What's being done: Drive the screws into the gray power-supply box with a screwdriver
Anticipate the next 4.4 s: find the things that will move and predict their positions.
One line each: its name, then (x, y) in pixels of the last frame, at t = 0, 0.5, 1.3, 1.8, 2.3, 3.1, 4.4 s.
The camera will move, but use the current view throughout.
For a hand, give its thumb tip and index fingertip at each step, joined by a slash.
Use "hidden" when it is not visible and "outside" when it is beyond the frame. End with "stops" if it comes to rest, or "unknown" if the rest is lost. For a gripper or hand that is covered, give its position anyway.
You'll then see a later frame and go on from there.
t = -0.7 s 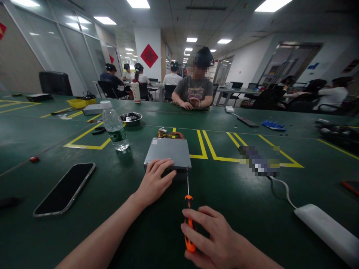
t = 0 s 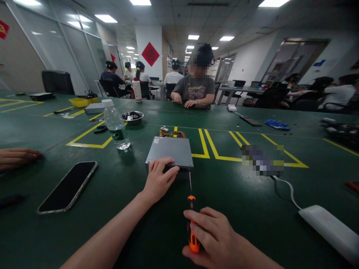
orange and black screwdriver: (192, 208) (189, 209) (190, 209) (191, 209) (190, 209) (192, 210) (181, 208)
left hand: (174, 172)/(178, 169) (175, 172)/(178, 169) (174, 171)/(176, 163) (176, 171)/(177, 158) (176, 171)/(177, 158) unknown
right hand: (189, 254)/(189, 232) (187, 250)/(185, 230) (189, 251)/(186, 232) (185, 255)/(187, 228) (189, 252)/(187, 230) (187, 251)/(188, 227) (179, 254)/(177, 226)

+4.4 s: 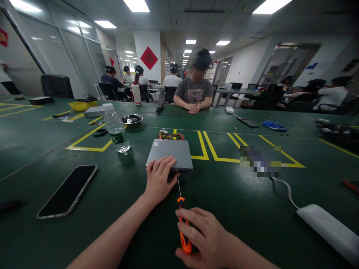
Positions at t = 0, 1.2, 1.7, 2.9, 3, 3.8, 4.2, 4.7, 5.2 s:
right hand: (181, 255)/(178, 228) (172, 260)/(173, 233) (178, 258)/(172, 233) (179, 252)/(179, 236) (177, 256)/(176, 234) (174, 257)/(176, 236) (176, 256)/(177, 238) (178, 255)/(179, 239) (174, 254)/(173, 234)

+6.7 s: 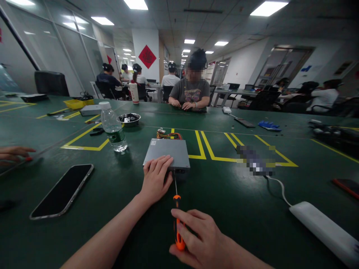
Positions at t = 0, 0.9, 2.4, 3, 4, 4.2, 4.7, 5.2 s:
orange and black screwdriver: (178, 208) (176, 208) (175, 208) (176, 208) (175, 208) (176, 210) (196, 208) (194, 207)
right hand: (175, 253)/(174, 233) (174, 258)/(173, 232) (173, 252)/(168, 229) (173, 254)/(173, 230) (171, 259)/(171, 226) (174, 266)/(172, 233) (202, 250)/(194, 226) (199, 247)/(191, 224)

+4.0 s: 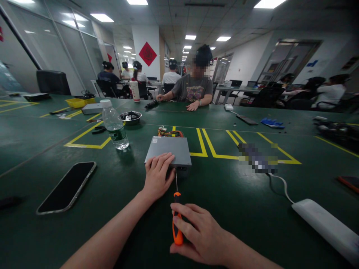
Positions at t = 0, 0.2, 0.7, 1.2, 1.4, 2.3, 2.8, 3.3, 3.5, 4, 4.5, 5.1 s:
orange and black screwdriver: (177, 204) (178, 206) (198, 205) (196, 204) (195, 204) (190, 204) (189, 204) (188, 204) (190, 204) stops
right hand: (173, 253)/(173, 222) (176, 259)/(174, 229) (203, 245)/(196, 222) (200, 242)/(193, 219) (199, 242)/(192, 219) (192, 246)/(183, 220) (188, 248)/(181, 221) (186, 249)/(180, 220) (186, 249)/(188, 221) (188, 248)/(189, 221) (188, 254)/(187, 219) (190, 249)/(190, 220)

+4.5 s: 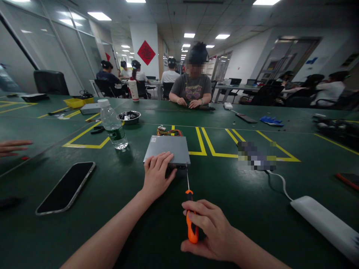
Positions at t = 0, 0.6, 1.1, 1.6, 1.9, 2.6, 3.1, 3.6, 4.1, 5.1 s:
orange and black screwdriver: (190, 203) (191, 202) (190, 203) (189, 202) (190, 203) (195, 201) (183, 204) (181, 202) (177, 203) (177, 203)
right hand: (186, 252)/(185, 218) (188, 247)/(189, 218) (189, 246)/(187, 218) (189, 246)/(187, 217) (189, 243)/(188, 218) (196, 237)/(196, 215) (184, 244)/(182, 220) (181, 239)/(180, 218) (176, 244)/(176, 224) (179, 245)/(176, 223)

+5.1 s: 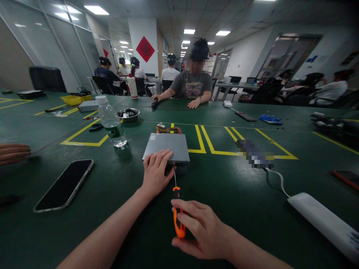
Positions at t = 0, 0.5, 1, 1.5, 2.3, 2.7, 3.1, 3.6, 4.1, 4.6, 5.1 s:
orange and black screwdriver: (177, 200) (175, 199) (174, 200) (175, 200) (175, 200) (177, 200) (176, 200) (178, 200) (181, 199) (180, 199) (199, 198)
right hand: (178, 241)/(175, 220) (175, 243)/(171, 217) (175, 242)/(169, 220) (175, 240)/(169, 220) (174, 240)/(171, 217) (173, 243)/(172, 216) (175, 240)/(172, 217) (174, 234)/(177, 219) (179, 228)/(180, 215) (179, 229)/(179, 217) (202, 223)/(199, 215)

